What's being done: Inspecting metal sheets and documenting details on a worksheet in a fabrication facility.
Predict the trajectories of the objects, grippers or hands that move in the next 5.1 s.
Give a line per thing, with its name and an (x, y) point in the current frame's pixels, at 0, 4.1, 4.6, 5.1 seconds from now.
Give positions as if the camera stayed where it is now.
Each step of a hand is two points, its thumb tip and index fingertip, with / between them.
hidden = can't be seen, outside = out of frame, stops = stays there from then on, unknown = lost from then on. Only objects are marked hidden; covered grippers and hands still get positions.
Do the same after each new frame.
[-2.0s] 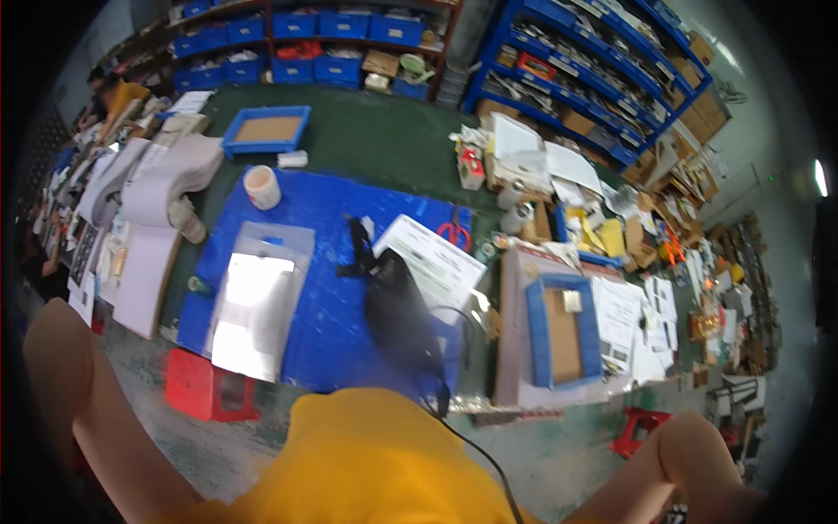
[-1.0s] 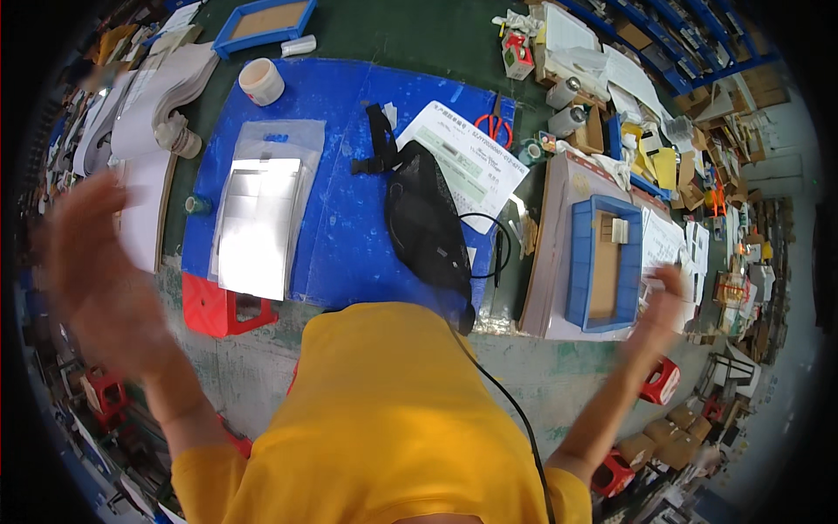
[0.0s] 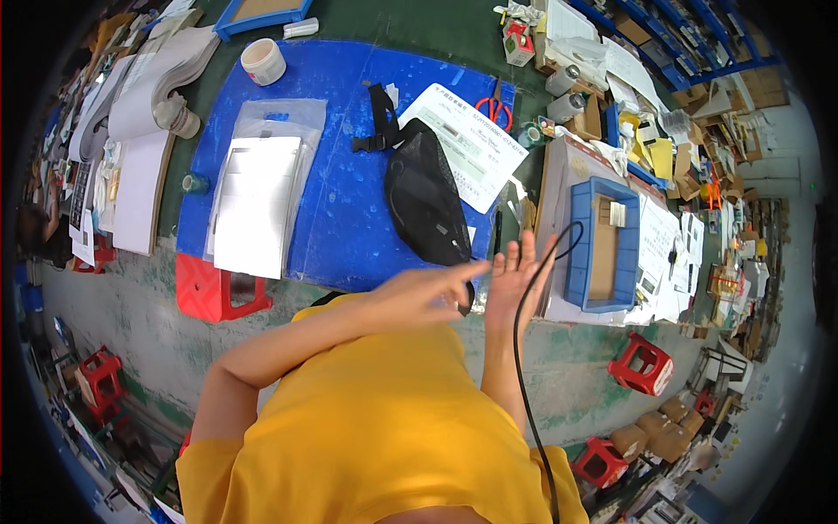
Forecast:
black waist bag: (426, 196) (427, 225) (515, 309) (519, 421)
left hand: (457, 316)/(485, 269) (342, 402)/(348, 407) (298, 419)/(301, 427) (247, 407)/(247, 417)
right hand: (544, 264)/(552, 236) (513, 98)/(491, 104) (685, 242)/(664, 233) (660, 375)/(643, 374)

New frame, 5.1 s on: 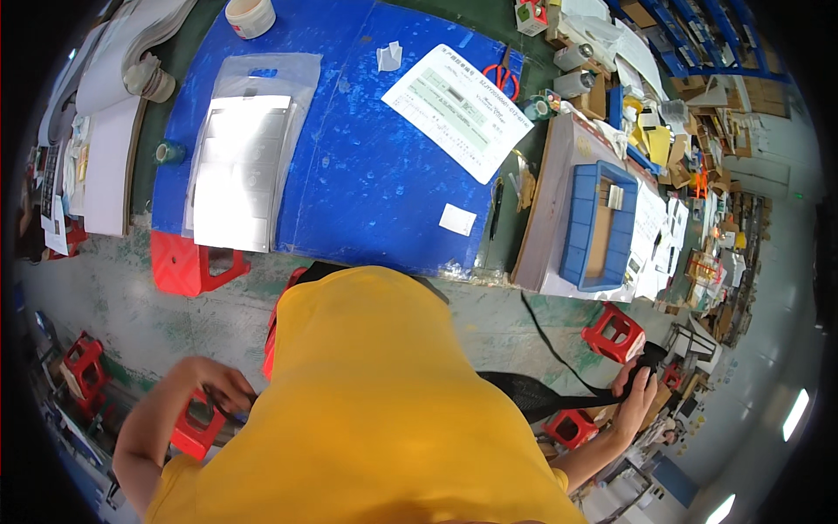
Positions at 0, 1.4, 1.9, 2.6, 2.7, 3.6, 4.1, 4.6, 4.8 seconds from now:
black waist bag: (521, 396) (320, 328) (328, 334) (343, 331) (343, 331) (357, 321) (367, 318) (374, 315) (398, 309)
left hand: (246, 394)/(247, 404) (322, 289)/(332, 285) (341, 295)/(343, 299) (350, 284)/(353, 288) (348, 280)/(353, 279) (371, 286)/(381, 292) (340, 315)/(351, 309) (333, 317)/(330, 294) (363, 314)/(366, 292)
right hand: (651, 361)/(634, 357) (390, 262)/(387, 260) (373, 291)/(370, 272) (376, 305)/(365, 287) (377, 307)/(363, 290) (396, 315)/(381, 268) (417, 317)/(405, 302) (445, 299)/(448, 299) (446, 284)/(451, 292)

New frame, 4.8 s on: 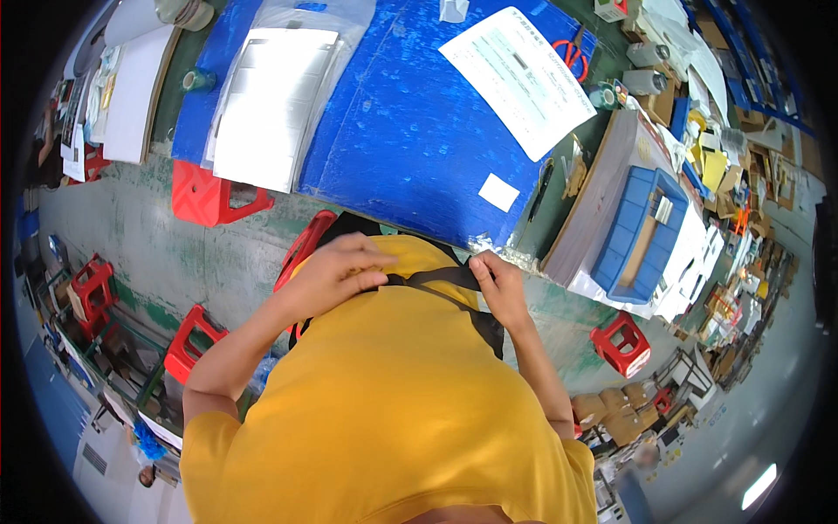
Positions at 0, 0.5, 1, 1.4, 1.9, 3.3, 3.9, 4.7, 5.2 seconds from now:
white and green printed tracking sheet: (517, 80) (517, 80) (517, 80) (517, 80) (517, 80) (520, 78) (485, 51) (498, 106) (509, 124)
black pen: (540, 191) (540, 191) (540, 191) (540, 191) (540, 191) (537, 242) (532, 280) (580, 334) (607, 327)
left hand: (381, 279)/(388, 255) (400, 297)/(403, 276) (401, 296)/(394, 278) (338, 289)/(368, 265) (339, 283)/(373, 258) (450, 55)/(442, 36) (380, 76)/(382, 66) (405, 113)/(401, 102) (426, 126)/(417, 111)
right hand: (475, 260)/(479, 270) (465, 271)/(472, 286) (466, 283)/(471, 293) (450, 304)/(448, 271) (467, 276)/(468, 255) (527, 233)/(517, 246) (549, 275)/(527, 252) (596, 323)/(600, 307) (617, 315)/(618, 306)

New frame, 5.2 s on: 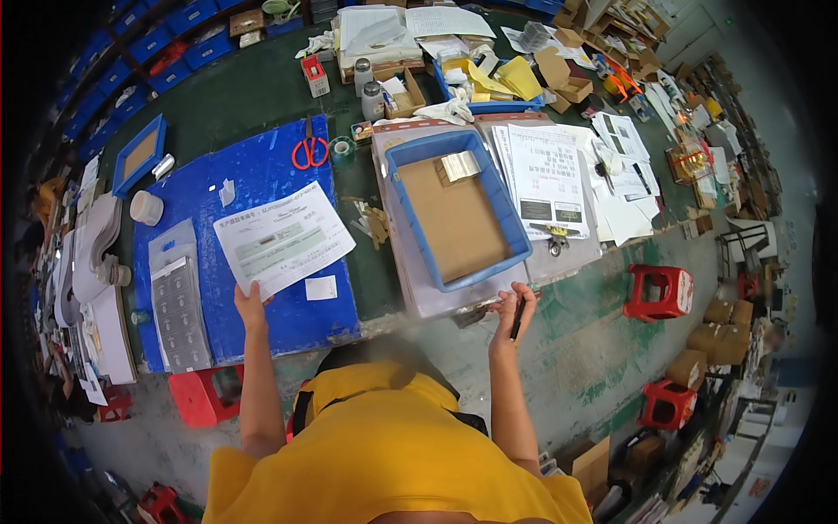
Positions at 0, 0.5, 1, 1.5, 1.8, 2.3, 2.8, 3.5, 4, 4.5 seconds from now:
white and green printed tracking sheet: (281, 241) (293, 135) (499, 231) (526, 189) (530, 158) (520, 154) (520, 161) (470, 157) (508, 146) (508, 146)
black pen: (517, 316) (535, 309) (573, 266) (597, 235) (588, 210) (569, 195) (572, 194) (604, 187) (626, 182) (582, 175)
white gridded worksheet: (448, 22) (448, 22) (448, 22) (448, 22) (448, 22) (448, 22) (453, 30) (561, 150) (552, 197) (559, 193)
left hand: (255, 281)/(249, 274) (252, 213)/(247, 206) (418, 260)/(417, 250) (456, 234)/(448, 217) (445, 146)/(440, 120) (457, 66)/(460, 51) (465, 38)/(456, 37) (515, 110)/(516, 108) (520, 202)/(512, 197) (528, 217)/(529, 189)
right hand: (515, 296)/(519, 286) (530, 289)/(534, 279) (560, 264)/(548, 252) (570, 226)/(569, 218) (569, 203)/(571, 194) (558, 194)/(569, 182) (562, 209)/(571, 198) (567, 199)/(562, 200) (632, 184)/(616, 176) (587, 173)/(564, 186)

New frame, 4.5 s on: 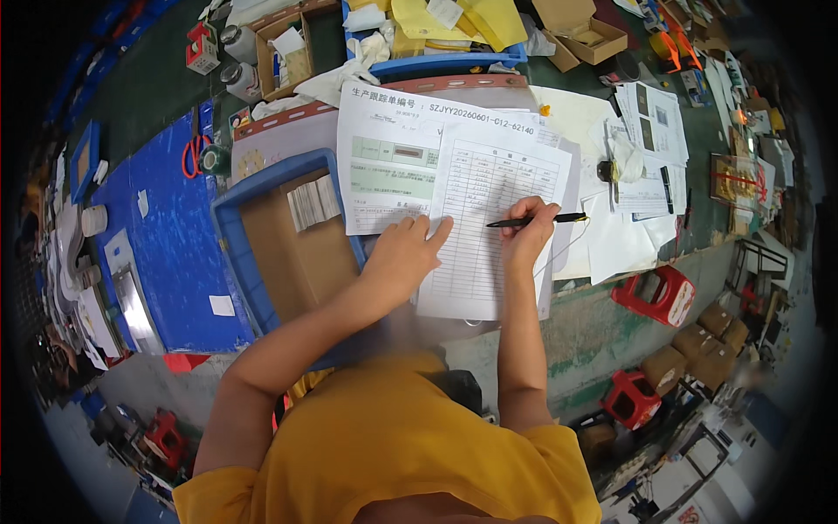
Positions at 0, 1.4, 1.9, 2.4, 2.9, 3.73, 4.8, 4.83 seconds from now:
white and green printed tracking sheet: (399, 157) (399, 157) (399, 157) (399, 157) (399, 157) (407, 159) (412, 119) (412, 120)
black pen: (536, 220) (498, 255) (489, 259) (483, 252) stops
left hand: (436, 258)/(447, 215) (435, 269)/(448, 230) (436, 268)/(444, 232) (429, 226)/(432, 184) (431, 232)/(436, 199) (376, 170)/(379, 131) (328, 111)/(327, 80) (330, 111)/(328, 80)
right hand: (558, 202)/(513, 212) (461, 221)/(471, 237) (451, 219)/(460, 222) (454, 217)/(462, 214) (457, 214)/(466, 208) (464, 213)/(467, 210) stops

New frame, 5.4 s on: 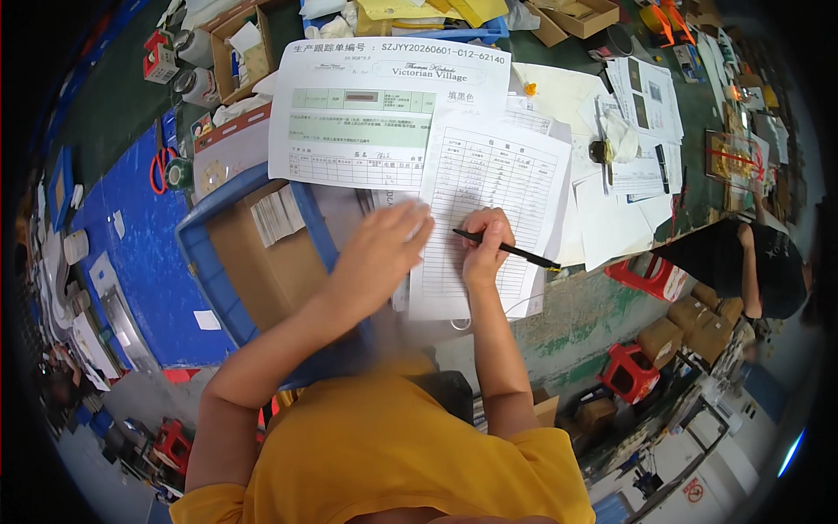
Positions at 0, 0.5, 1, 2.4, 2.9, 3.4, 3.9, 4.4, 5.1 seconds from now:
black pen: (508, 249) (528, 252) (489, 236) (490, 231) (489, 231) (488, 230) (494, 235) (513, 239) (509, 236)
left hand: (415, 258)/(429, 222) (413, 262)/(436, 232) stops
right hand: (500, 219)/(474, 230) (534, 225)/(507, 236) (446, 197)/(460, 210) (450, 193)/(462, 214) (448, 193)/(461, 214) (453, 192)/(463, 214) (460, 195)/(469, 219) (474, 200)/(486, 222) (478, 196)/(487, 219)

